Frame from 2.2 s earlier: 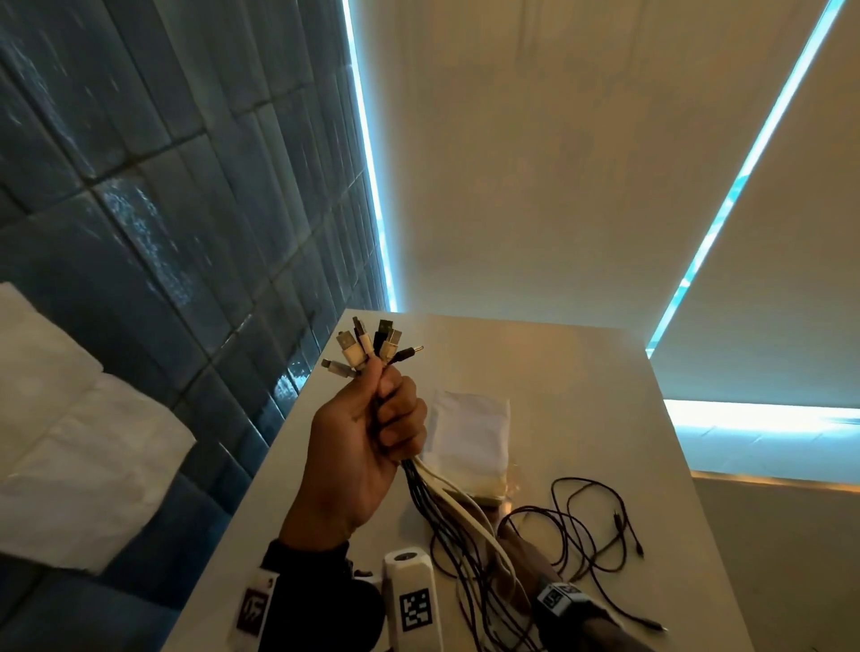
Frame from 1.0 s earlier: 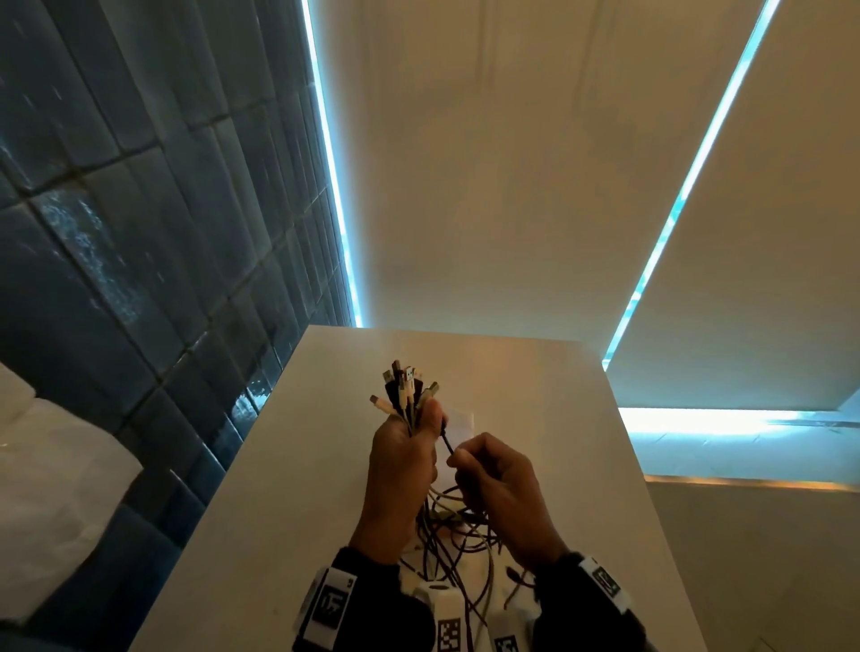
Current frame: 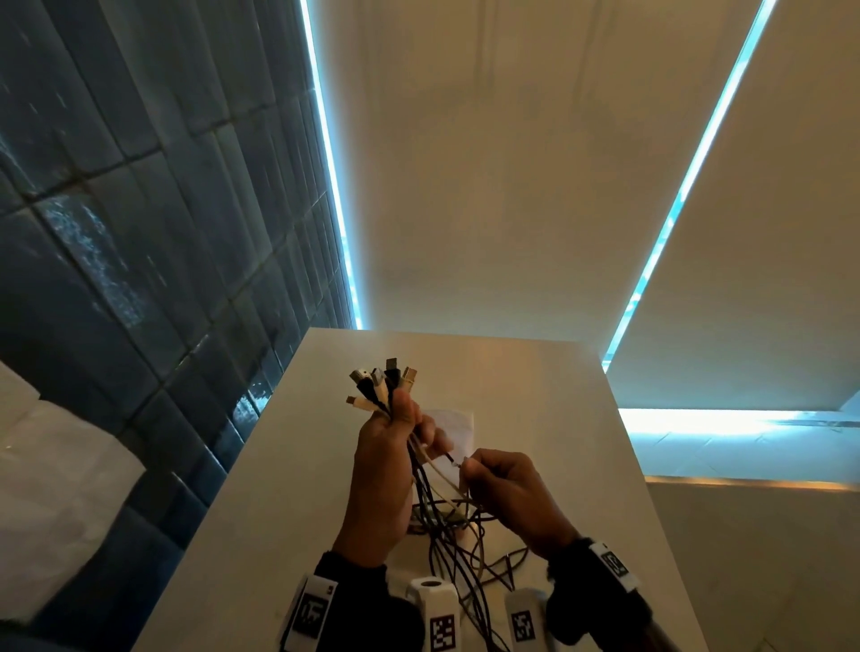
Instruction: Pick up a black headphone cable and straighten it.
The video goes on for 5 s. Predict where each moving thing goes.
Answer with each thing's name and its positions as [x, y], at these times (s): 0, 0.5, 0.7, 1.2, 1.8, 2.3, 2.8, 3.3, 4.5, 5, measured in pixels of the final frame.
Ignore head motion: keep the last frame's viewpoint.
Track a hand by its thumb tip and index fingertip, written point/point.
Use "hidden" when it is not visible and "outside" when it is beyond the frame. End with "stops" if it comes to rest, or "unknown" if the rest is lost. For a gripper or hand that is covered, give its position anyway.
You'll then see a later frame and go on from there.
bundle of black and white cables: [413, 460] [399, 463] [394, 469] [417, 464] [397, 469] [376, 476] [386, 474] [402, 469] [378, 477] [399, 475]
black headphone cable: [464, 467] [463, 490] [458, 491] [433, 450] [439, 476] [436, 494] [448, 436] [421, 466] [438, 485] [427, 461]
left hand: [404, 390]/[424, 424] [379, 378]/[403, 405] [377, 381]/[397, 412] [405, 398]/[426, 413] [378, 386]/[394, 411] [357, 388]/[371, 413] [387, 405]/[397, 428] [376, 388]/[392, 413] [375, 395]/[386, 420] [385, 398]/[406, 418]
right hand: [461, 460]/[464, 490] [468, 489]/[471, 517] [464, 488]/[468, 513] [436, 434]/[426, 450] [442, 478]/[456, 506] [464, 488]/[471, 519] [472, 430]/[471, 449] [413, 462]/[439, 483] [462, 484]/[465, 508] [434, 433]/[428, 449]

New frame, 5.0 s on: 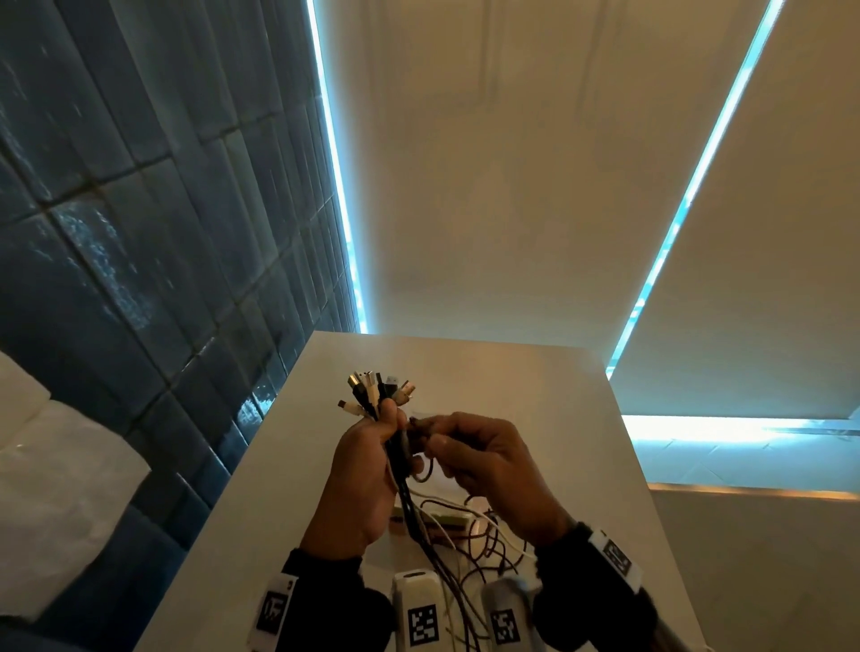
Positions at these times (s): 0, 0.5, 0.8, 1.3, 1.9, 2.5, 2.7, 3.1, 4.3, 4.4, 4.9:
bundle of black and white cables: [400, 477] [397, 475] [382, 478] [372, 476] [404, 476] [391, 476] [385, 476] [378, 483] [412, 476] [411, 474] [385, 478]
black headphone cable: [429, 464] [430, 458] [417, 463] [407, 467] [425, 455] [424, 456] [421, 459] [410, 464] [432, 457] [437, 457] [420, 460]
left hand: [387, 401]/[408, 421] [371, 391]/[387, 415] [357, 391]/[373, 414] [353, 390]/[370, 414] [390, 404]/[410, 419] [368, 391]/[382, 415] [367, 392]/[380, 419] [360, 396]/[374, 422] [391, 401]/[410, 426] [388, 392]/[403, 420] [370, 387]/[383, 416]
right hand: [435, 436]/[429, 452] [444, 477]/[453, 492] [462, 478]/[462, 501] [468, 492]/[472, 518] [441, 435]/[437, 452] [451, 468]/[460, 489] [455, 476]/[467, 501] [461, 498]/[463, 521] [448, 458]/[445, 478] [455, 457]/[456, 487] [464, 485]/[469, 513]

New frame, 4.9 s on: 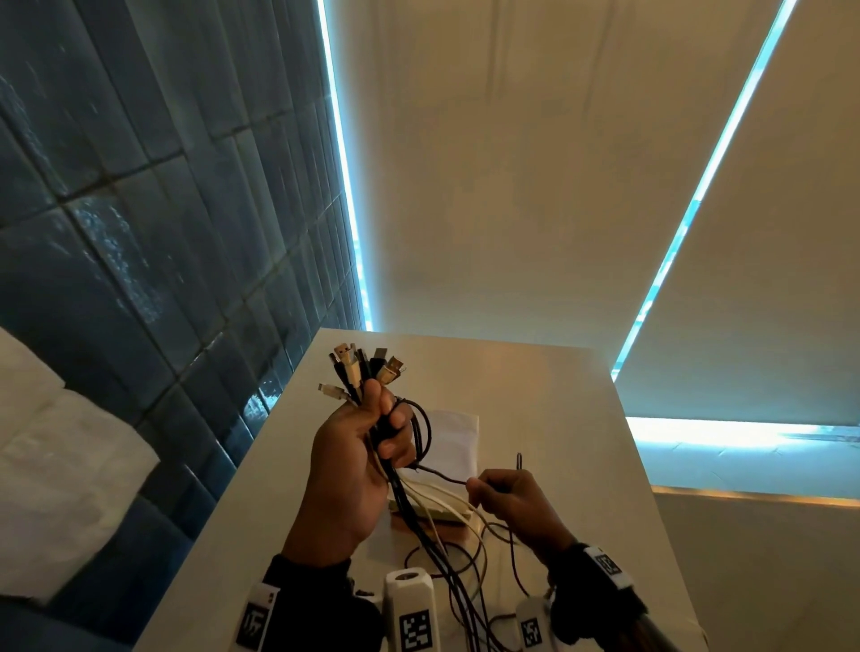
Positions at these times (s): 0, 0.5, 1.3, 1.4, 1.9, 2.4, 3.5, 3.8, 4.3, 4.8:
bundle of black and white cables: [388, 470] [381, 476] [410, 475] [412, 474] [400, 469] [393, 469] [419, 470] [421, 468] [408, 474] [398, 474]
black headphone cable: [423, 454] [416, 461] [423, 446] [424, 445] [430, 449] [425, 451] [438, 438] [449, 438] [440, 443] [430, 451]
left hand: [374, 381]/[387, 410] [375, 388]/[385, 417] [390, 397]/[410, 411] [387, 391]/[404, 413] [387, 388]/[399, 416] [384, 386]/[394, 417] [388, 390]/[408, 415] [400, 390]/[415, 417] [401, 392]/[412, 422] [393, 390]/[406, 420]
right hand: [466, 480]/[471, 508] [466, 504]/[473, 530] [435, 447]/[430, 460] [433, 461]/[432, 474] [470, 467]/[469, 487] [481, 490]/[483, 511] [453, 451]/[444, 466] [467, 469]/[463, 487] [472, 486]/[468, 504] [477, 493]/[475, 512]

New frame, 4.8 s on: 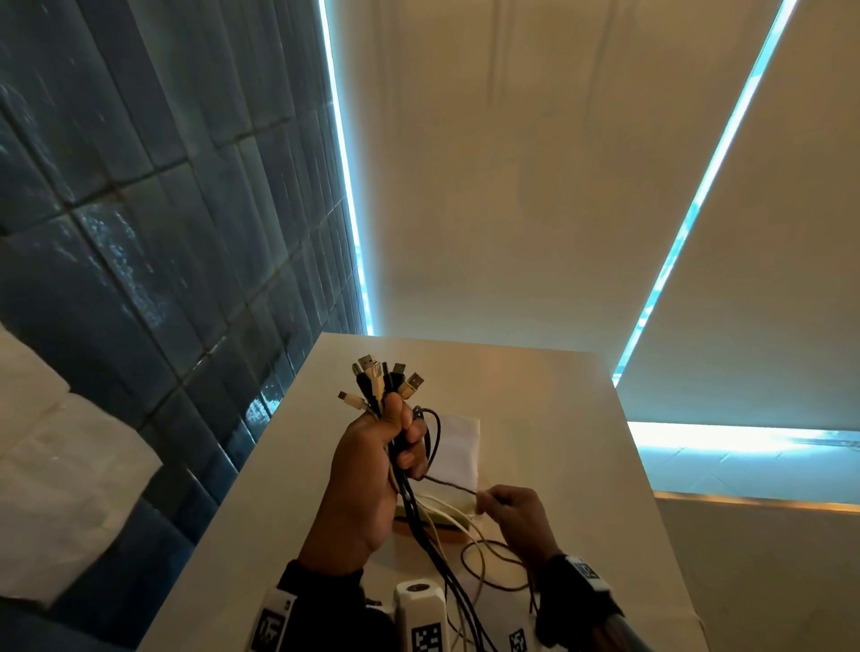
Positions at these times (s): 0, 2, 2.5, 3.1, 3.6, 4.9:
bundle of black and white cables: [399, 477] [417, 468] [410, 470] hidden hidden [365, 470]
black headphone cable: [431, 454] [443, 440] [440, 436] hidden hidden [529, 489]
right hand: [478, 497]/[476, 516] [477, 484]/[471, 475] [478, 447]/[485, 463] unknown

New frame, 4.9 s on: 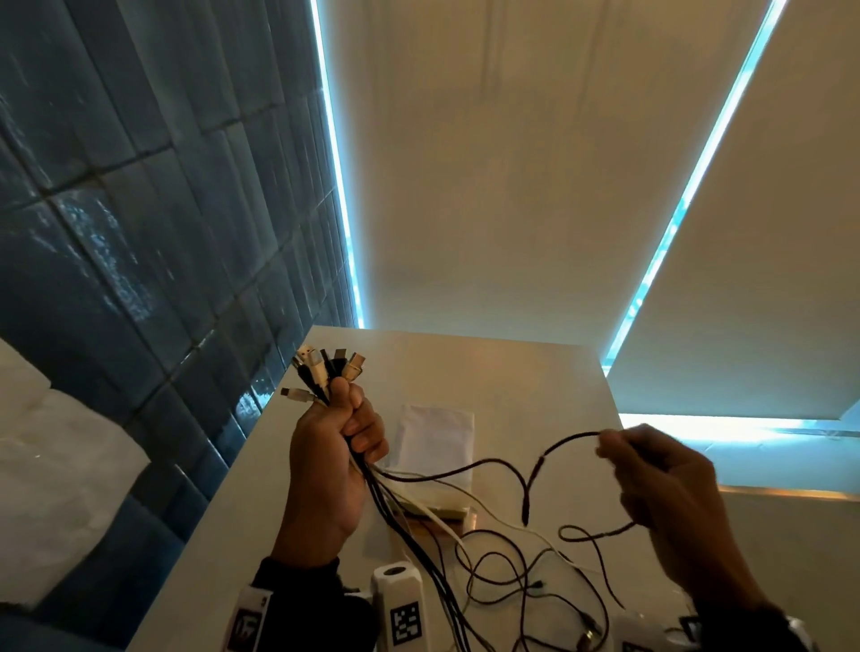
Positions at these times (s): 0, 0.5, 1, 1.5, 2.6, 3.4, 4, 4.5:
bundle of black and white cables: [363, 467] [358, 454] [411, 449] [415, 452] [374, 449] [407, 455] [389, 462] [391, 463]
black headphone cable: [529, 484] [586, 508] [523, 497] [449, 456] [551, 528] [511, 504] [484, 512] [478, 508]
black USB cable: [500, 578] [500, 578] [500, 578] [500, 578] [500, 578] [500, 578] [500, 578] [561, 563]
left hand: [345, 378]/[355, 406] [318, 374]/[330, 396] [378, 363]/[391, 389] [392, 370]/[406, 401] [348, 357]/[362, 380] [356, 349]/[371, 376] [355, 353]/[369, 381] [361, 355]/[375, 384]

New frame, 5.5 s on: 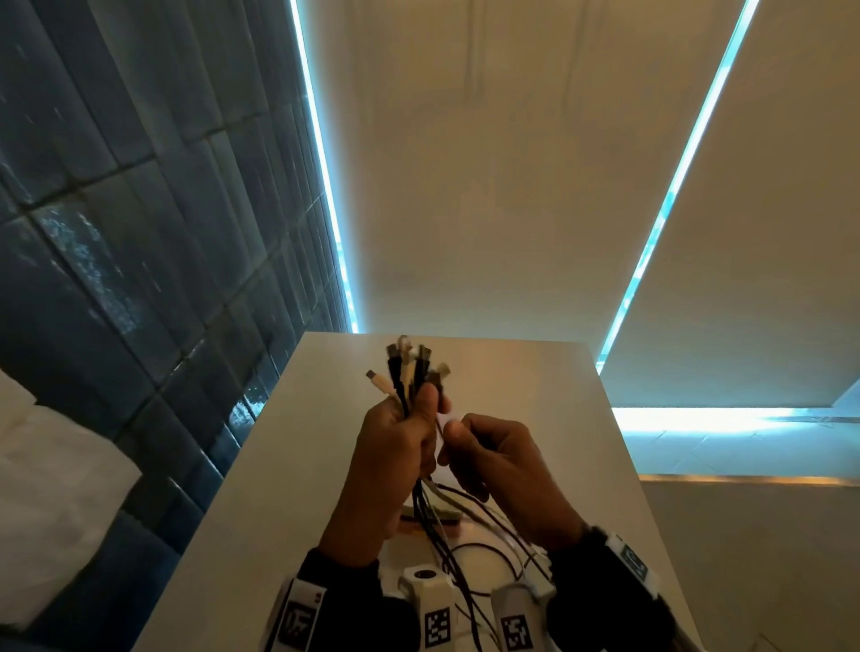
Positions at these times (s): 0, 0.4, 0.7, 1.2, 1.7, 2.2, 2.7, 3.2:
bundle of black and white cables: [417, 477] [414, 464] [394, 461] [380, 466] [374, 475] [385, 471] [406, 475] [424, 485]
black headphone cable: [477, 504] [469, 506] [462, 507] [455, 500] [460, 514] [455, 521] [472, 508] [489, 511]
black USB cable: [446, 441] [430, 431] [434, 466] [447, 486] [483, 537] [466, 532] [483, 522] [502, 531]
black cable: [490, 551] [490, 551] [490, 551] [490, 551] [490, 551] [524, 570] [531, 538] [456, 441]
left hand: [429, 388]/[449, 410] [408, 380]/[423, 411] [370, 371]/[379, 406] [357, 366]/[368, 396] [351, 368]/[348, 400] [368, 367]/[371, 398] [414, 377]/[399, 424] [444, 389]/[459, 405]
right hand: [452, 422]/[443, 458] [443, 427]/[436, 454] [446, 462]/[447, 489] [468, 494]/[472, 516] [583, 582]/[583, 592] [574, 622]/[589, 619] [527, 470]/[537, 478] [464, 397]/[461, 404]

